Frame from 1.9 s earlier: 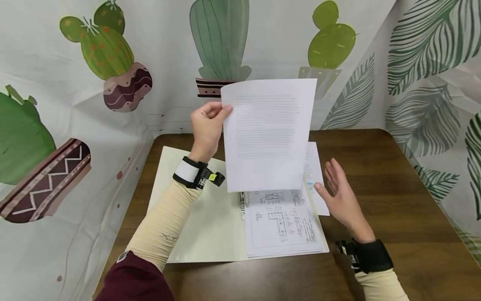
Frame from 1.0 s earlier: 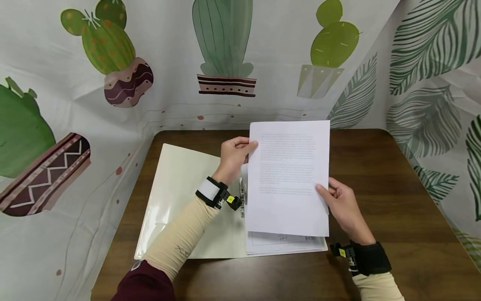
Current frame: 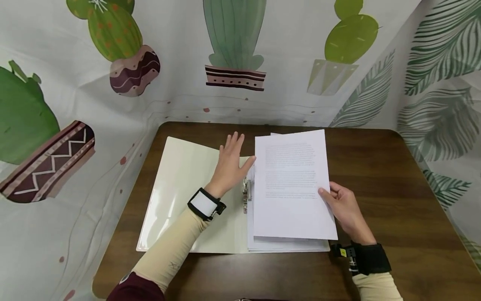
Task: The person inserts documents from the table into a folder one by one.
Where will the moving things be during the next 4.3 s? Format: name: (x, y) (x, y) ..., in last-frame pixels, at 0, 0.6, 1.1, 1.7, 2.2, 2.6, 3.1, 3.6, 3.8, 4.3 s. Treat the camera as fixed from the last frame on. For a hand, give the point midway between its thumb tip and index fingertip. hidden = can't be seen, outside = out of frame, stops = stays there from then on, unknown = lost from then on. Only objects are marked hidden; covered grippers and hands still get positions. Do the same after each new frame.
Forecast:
plain printed text sheet: (293, 185) (289, 191) (284, 195) (283, 197) stops
right hand: (316, 186) (309, 191) (304, 194) (302, 196) (305, 196) (307, 197) (311, 194) (321, 167) (322, 161) (316, 167)

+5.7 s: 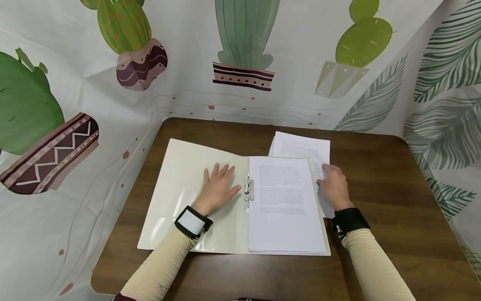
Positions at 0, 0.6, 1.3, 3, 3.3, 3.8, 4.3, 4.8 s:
text sheet with blue highlighting: (312, 162) (312, 163) (345, 166) (301, 189) (290, 197) (287, 200) stops
right hand: (318, 173) (325, 176) (369, 172) (326, 189) (315, 195) (309, 198) (308, 200) (307, 202)

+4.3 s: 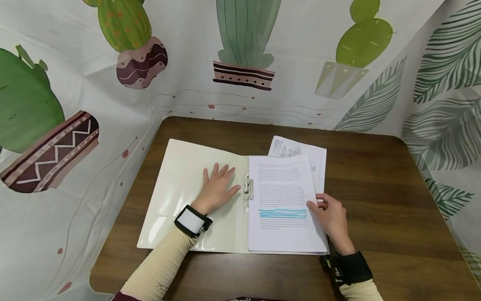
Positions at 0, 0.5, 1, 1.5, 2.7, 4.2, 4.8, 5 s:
right hand: (308, 200) (307, 202) (309, 202) (321, 181) (323, 156) (319, 158) (320, 162) (320, 163)

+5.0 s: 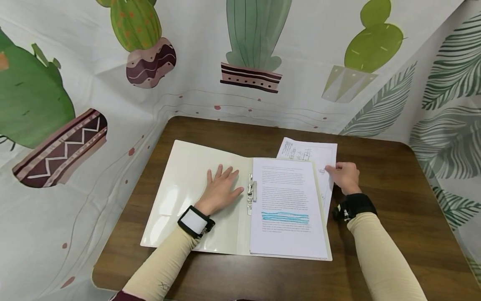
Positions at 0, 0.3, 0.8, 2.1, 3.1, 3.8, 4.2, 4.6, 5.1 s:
technical drawing sheet: (315, 160) (316, 162) (328, 172) (384, 161) (305, 200) (288, 205) stops
right hand: (325, 167) (328, 166) (352, 158) (418, 150) (323, 173) (305, 179) stops

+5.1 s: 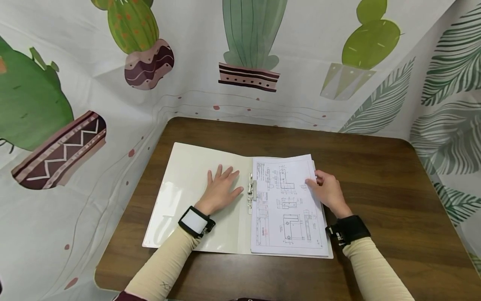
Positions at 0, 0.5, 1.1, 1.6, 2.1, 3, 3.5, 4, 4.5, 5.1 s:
right hand: (304, 178) (307, 174) (285, 196) (285, 199) unknown

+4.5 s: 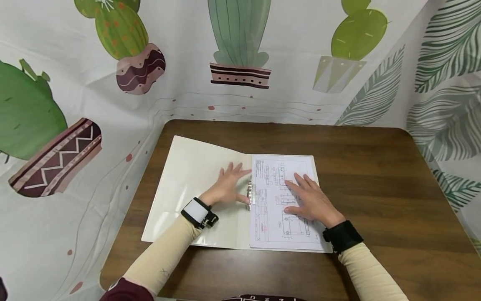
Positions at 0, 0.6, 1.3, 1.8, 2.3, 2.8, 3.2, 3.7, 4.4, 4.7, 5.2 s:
cream folder with metal clip: (243, 199) (243, 199) (243, 199) (243, 199) (243, 199) (243, 199) (243, 199) (243, 200) (267, 197) (286, 198) (288, 201)
left hand: (246, 188) (244, 189) (245, 191) (244, 190) (244, 190) (197, 154) (154, 157) (163, 157) (255, 163) (271, 175) unknown

